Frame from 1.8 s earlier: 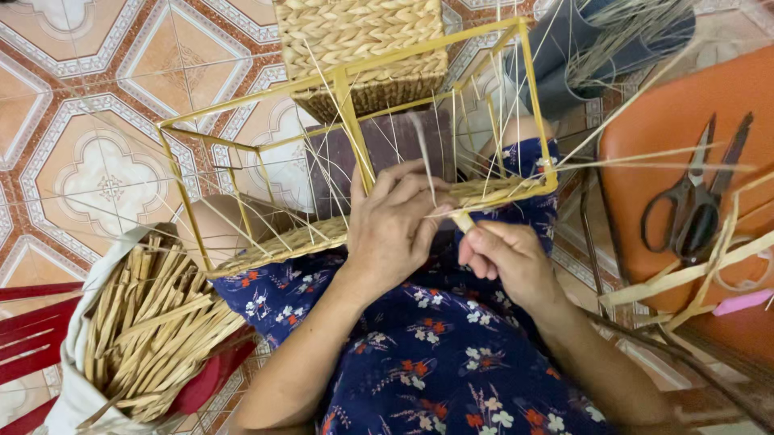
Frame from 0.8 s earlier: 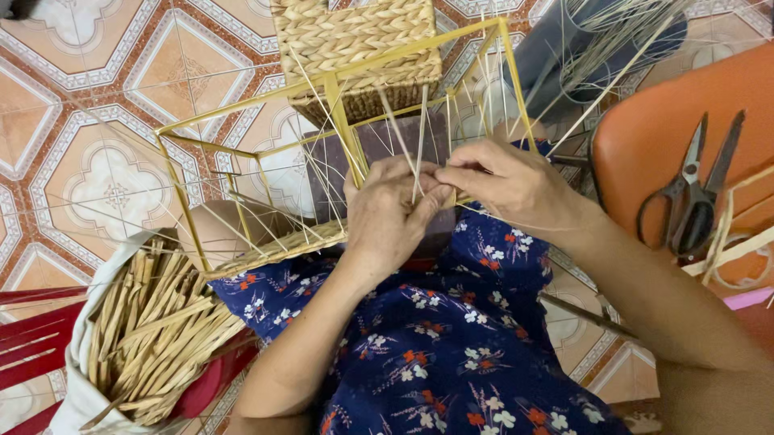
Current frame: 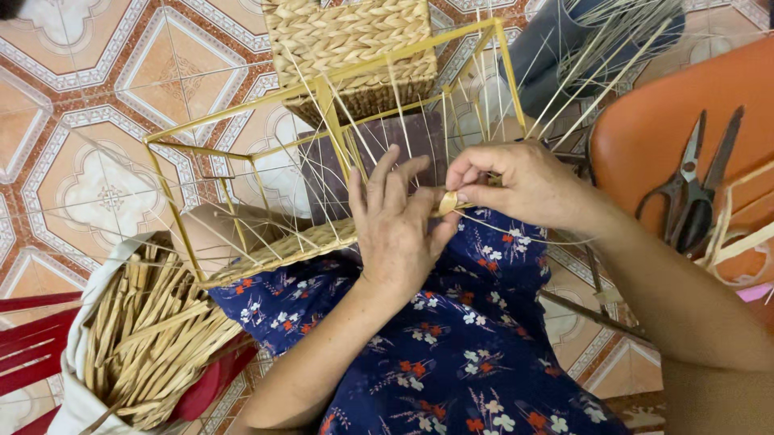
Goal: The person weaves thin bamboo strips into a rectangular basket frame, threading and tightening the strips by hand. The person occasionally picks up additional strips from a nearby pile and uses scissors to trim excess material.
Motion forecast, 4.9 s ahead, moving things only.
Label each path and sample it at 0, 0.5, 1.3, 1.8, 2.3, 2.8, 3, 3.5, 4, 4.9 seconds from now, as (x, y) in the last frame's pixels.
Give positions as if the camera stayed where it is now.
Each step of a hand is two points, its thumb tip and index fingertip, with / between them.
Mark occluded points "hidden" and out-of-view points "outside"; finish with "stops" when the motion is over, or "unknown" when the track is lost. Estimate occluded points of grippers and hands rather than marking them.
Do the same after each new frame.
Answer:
yellow rectangular basket frame, partly woven: (341, 167) (340, 163) (353, 168) (362, 173) (403, 152) (420, 145) (400, 170) (251, 231) (154, 333) (313, 173)
wide tan dried fibre strip: hidden hidden hidden hidden hidden hidden hidden hidden (79, 407) (126, 368)
left hand: (453, 211)/(438, 196) (451, 207)/(437, 186) (447, 204)/(448, 189) (456, 203)/(459, 199) (458, 208)/(459, 207) (477, 205)/(467, 205) (476, 204)/(465, 204) (456, 169)/(445, 158) (373, 278)/(354, 260) (189, 318)/(172, 309)
right hand: (461, 192)/(455, 181) (461, 193)/(461, 185) (469, 214)/(457, 217) (475, 233)/(467, 247) (568, 197)/(542, 202) (756, 198)/outside (740, 200)/(759, 195) (554, 161)/(553, 155) (512, 157)/(511, 159) (536, 141)/(536, 138)

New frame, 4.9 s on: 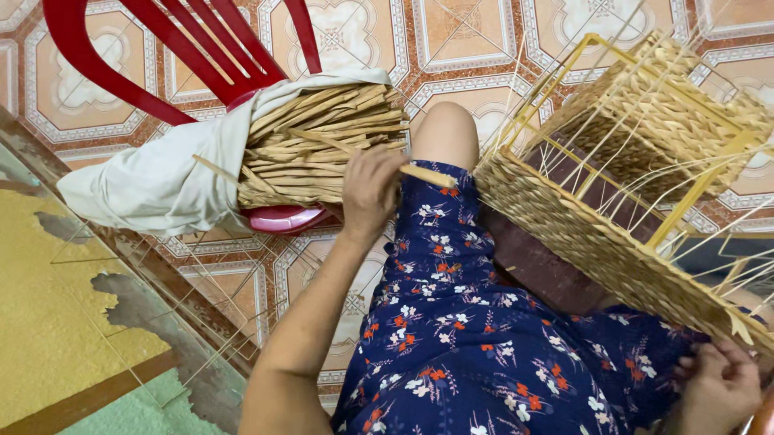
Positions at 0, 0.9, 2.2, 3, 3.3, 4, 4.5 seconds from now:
yellow rectangular basket frame, partly woven: (635, 199) (680, 216) stops
long tan dried fibre strip: hidden hidden (429, 193) (272, 111) (510, 234) (659, 363) (681, 422)
wide tan dried fibre strip: (375, 157) (530, 303) (503, 215) (331, 152) stops
left hand: (399, 172)/(405, 156) (376, 134)/(377, 124) (415, 193)/(419, 178) (278, 121)/(283, 119) (525, 235)/(534, 240) (637, 364)/(629, 377) (667, 423)/(650, 419)
right hand: (708, 348)/(709, 347) (649, 317)/(632, 312) (587, 246)/(569, 222) (524, 247)/(504, 235) (564, 259)/(565, 224) (734, 358)/(721, 346) outside

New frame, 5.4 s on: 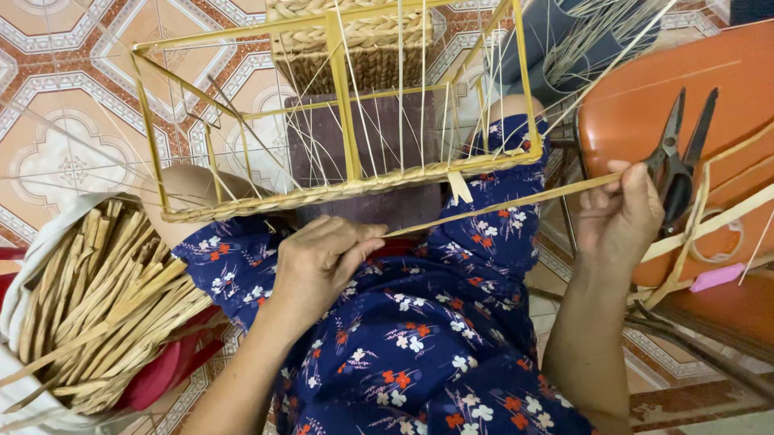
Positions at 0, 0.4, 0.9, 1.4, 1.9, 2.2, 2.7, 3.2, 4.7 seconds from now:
long tan dried fibre strip: (447, 219) (445, 225) (448, 227) (632, 234) (462, 156) (464, 157) (464, 161) (480, 164) (475, 63)
left hand: (382, 245)/(375, 237) (372, 240)/(372, 229) (371, 253)/(371, 242) (414, 206)/(422, 170) (442, 168)/(445, 152) (442, 172)/(451, 152) (449, 165)/(454, 155) (453, 162)/(443, 158) (461, 150)/(448, 145)
right hand: (643, 171)/(619, 171) (622, 180)/(603, 186) (623, 177)/(612, 173) (744, 204)/(743, 199) (474, 159)/(478, 151) (470, 155)/(474, 145) (458, 167)/(464, 158) (489, 174)/(497, 165) (473, 108)/(462, 111)

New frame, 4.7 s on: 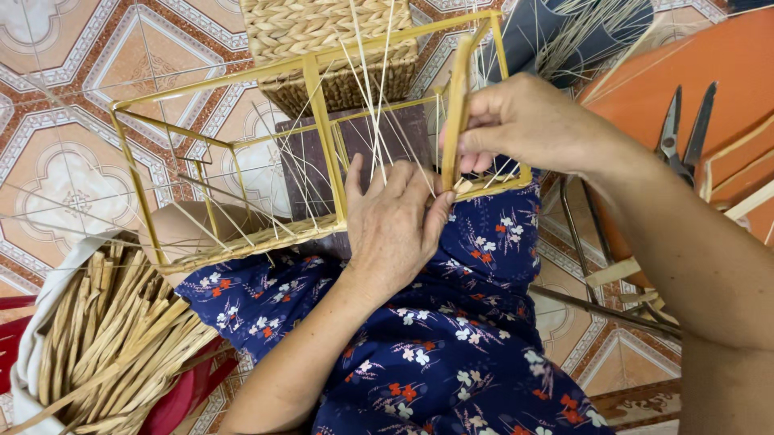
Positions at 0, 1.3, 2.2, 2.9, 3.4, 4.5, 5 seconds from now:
long tan dried fibre strip: (457, 103) (433, 124) (443, 239) (543, 275) (524, 190) (522, 135) (441, 92)
left hand: (450, 196)/(437, 191) (454, 201)/(433, 194) (446, 199)/(428, 201) (443, 222)/(441, 199) (456, 200)/(447, 194) (457, 174)/(441, 200) (459, 178)/(441, 197)
right hand: (460, 147)/(450, 148) (448, 192)/(436, 171) (453, 296)/(454, 294) (506, 275)/(494, 256) (503, 170)/(497, 141) (585, 127)/(571, 125) (464, 136)/(428, 109)

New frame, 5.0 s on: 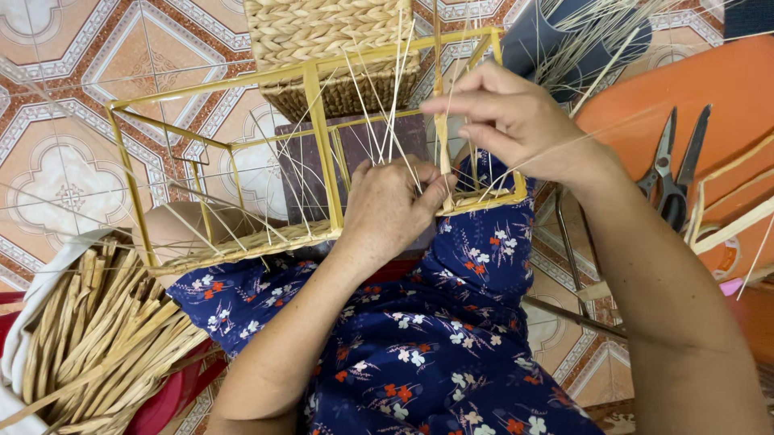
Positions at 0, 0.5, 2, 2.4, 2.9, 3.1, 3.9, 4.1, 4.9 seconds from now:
long tan dried fibre strip: (439, 97) (495, 96) (483, 143) (456, 141) (486, 269) (489, 303) (499, 256) (556, 176) (518, 121)
left hand: (454, 181)/(436, 200) (463, 298)/(442, 281) (450, 215)/(445, 196) (445, 198)/(437, 205) (447, 196)/(432, 201) (452, 195)/(436, 200) (462, 217)/(453, 195) (462, 189)/(447, 192) (458, 213)/(449, 198)
right hand: (460, 141)/(426, 112) (544, 15)/(528, 37) (472, 181)/(450, 157) (486, 224)/(481, 211) (582, 305)/(554, 303) (485, 238)/(472, 225) (495, 225)/(470, 238) (622, 126)/(570, 144) (519, 78)/(497, 92)

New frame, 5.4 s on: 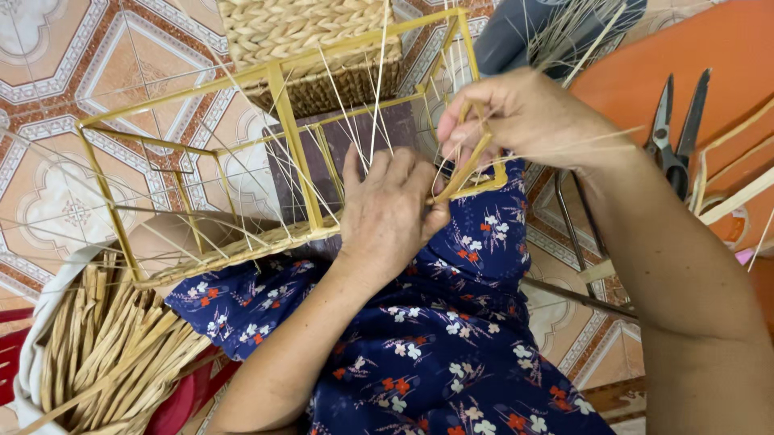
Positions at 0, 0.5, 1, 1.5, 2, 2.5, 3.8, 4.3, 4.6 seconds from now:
long tan dried fibre strip: (479, 145) (467, 147) (462, 146) (485, 278) (551, 213) (431, 174) (478, 86) (490, 131) (493, 130)
left hand: (440, 204)/(432, 183) (442, 211)/(439, 183) (449, 190)/(434, 192) (451, 194)/(428, 198) (450, 205)/(449, 194) (455, 184)/(441, 194) (442, 173)/(426, 150) (456, 202)/(453, 181) (465, 201)/(458, 181)
right hand: (457, 136)/(445, 134) (445, 162)/(434, 158) (456, 213)/(450, 215) (490, 230)/(473, 239) (555, 203)/(544, 232) (499, 178)/(484, 173) (482, 67)/(475, 62) (472, 127)/(456, 126) (478, 121)/(464, 123)

